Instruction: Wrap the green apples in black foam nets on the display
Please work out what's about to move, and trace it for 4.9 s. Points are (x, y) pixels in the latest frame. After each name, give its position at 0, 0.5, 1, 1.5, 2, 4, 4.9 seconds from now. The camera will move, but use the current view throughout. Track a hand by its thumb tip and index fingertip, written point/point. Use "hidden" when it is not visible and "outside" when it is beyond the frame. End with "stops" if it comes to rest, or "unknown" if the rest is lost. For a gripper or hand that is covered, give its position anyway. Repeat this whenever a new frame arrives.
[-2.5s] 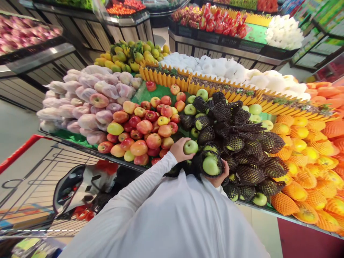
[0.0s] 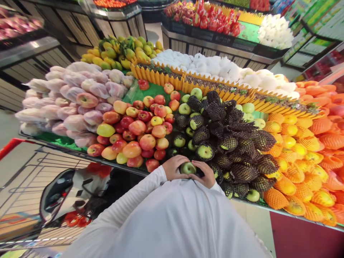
green apple: (188, 169) (187, 167) (183, 161) (186, 164) stops
black foam net: hidden (229, 145) (226, 139) (184, 177) (199, 171) (192, 164) (191, 166)
left hand: (188, 176)/(190, 161) (189, 176)/(188, 158) (185, 171)/(181, 154) (182, 171)/(186, 160) (184, 174)/(184, 157) (187, 178)/(186, 168) (187, 172)/(181, 164)
right hand: (190, 175)/(191, 164) (223, 144)/(224, 138) (232, 141)/(234, 141) (190, 183)/(192, 174) (202, 175)/(200, 171) unknown

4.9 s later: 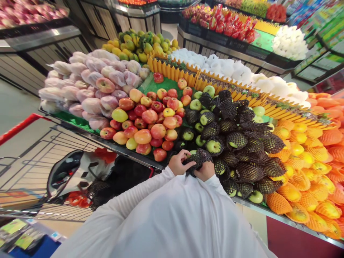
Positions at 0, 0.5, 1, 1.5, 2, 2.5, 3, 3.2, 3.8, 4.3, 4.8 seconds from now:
green apple: (192, 156) (193, 160) (194, 165) (196, 173) (196, 165) (226, 162) (200, 169) (196, 161) (187, 138) (188, 142) hidden
black foam net: (199, 158) (198, 163) (196, 170) (197, 172) (196, 166) (225, 163) (201, 169) (197, 161) (187, 138) (188, 142) hidden
left hand: (195, 163)/(190, 156) (191, 159)/(191, 155) (188, 161)/(192, 158) unknown
right hand: (193, 167)/(194, 155) (199, 174)/(197, 169) (205, 165)/(204, 162) (205, 162)/(204, 160) (192, 183)/(200, 155) (219, 166)/(227, 159) (195, 176)/(213, 154) (198, 175)/(215, 153) (190, 184)/(188, 178) (188, 183)/(186, 177) (194, 176)/(191, 171)

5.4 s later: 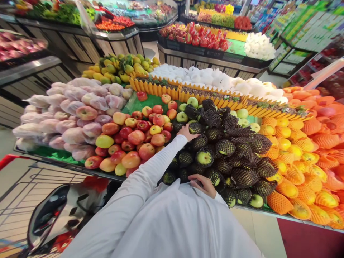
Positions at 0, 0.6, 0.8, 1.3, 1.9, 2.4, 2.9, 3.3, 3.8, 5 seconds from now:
green apple in black foam net: (195, 128) (179, 111) (182, 118) (178, 118) (172, 116) stops
green apple in black foam net: (204, 158) (204, 158) (204, 158) (204, 158) (201, 153) (201, 154) (179, 140) (178, 132) (175, 137) (175, 137)
green apple in black foam net: (199, 142) (199, 142) (199, 142) (199, 142) (199, 142) (199, 142) (199, 142) (199, 142) (199, 141) (213, 136)
left hand: (200, 135)/(189, 126) (183, 120)/(172, 110) (182, 128)/(177, 112) (180, 127)/(170, 114) (204, 160)/(201, 147) (203, 164)/(201, 147) (181, 147)/(178, 133) (187, 143)/(182, 128) (200, 150)/(199, 134) (192, 146)/(196, 134)
right hand: (191, 183)/(188, 179) (195, 176)/(191, 176) (194, 174)/(190, 174) (204, 169)/(201, 168) (201, 167)/(202, 165) (205, 168)/(211, 160) (205, 168)/(210, 160) (206, 169)/(211, 161) (208, 169)/(220, 162) (210, 172)/(218, 165)

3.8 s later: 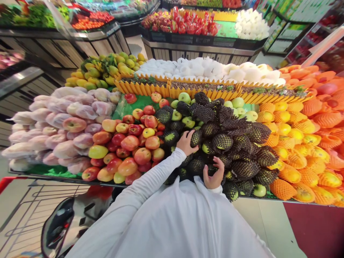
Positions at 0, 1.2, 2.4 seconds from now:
green apple in black foam net: (195, 138) (209, 130) (209, 130)
green apple: hidden (190, 136) (182, 175)
left hand: (197, 147)/(194, 131) (188, 143)/(191, 131) (188, 182)/(180, 166)
right hand: (207, 167)/(218, 158) (208, 170)/(216, 162) (247, 128)/(253, 130)

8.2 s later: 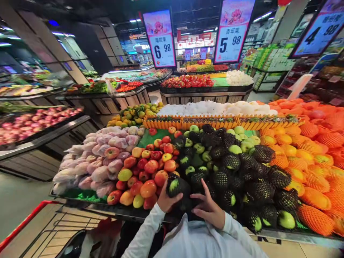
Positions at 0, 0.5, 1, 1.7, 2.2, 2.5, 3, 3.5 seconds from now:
green apple: (175, 188) (199, 157) (197, 154) hidden hidden hidden hidden hidden
black foam net: (178, 191) (199, 157) (197, 155) hidden hidden hidden hidden hidden
green apple: hidden hidden hidden (204, 169) (205, 169) (204, 165) (184, 170) hidden
left hand: (181, 192)/(173, 177) (199, 165)/(202, 152) (197, 165)/(202, 153) (207, 170)/(202, 167) (209, 173)/(202, 166) (208, 170)/(201, 161) (177, 166)/(185, 165) unknown
right hand: (195, 210)/(203, 179) (245, 222)/(248, 210) (241, 213)/(244, 202) (234, 206)/(234, 194) (235, 206)/(236, 194) (231, 206)/(232, 194) (228, 201)/(227, 189) (226, 150)/(225, 146)

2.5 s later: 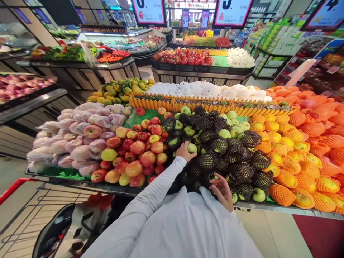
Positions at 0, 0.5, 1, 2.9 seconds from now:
green apple: (192, 148) (170, 152) hidden (192, 194)
black foam net: hidden (220, 124) (219, 125) (227, 184)
left hand: (196, 153)/(190, 144) (163, 148)/(172, 147) unknown
right hand: (213, 185)/(215, 175) (211, 181)/(211, 171) (215, 134)/(215, 131) (232, 188)/(235, 185)

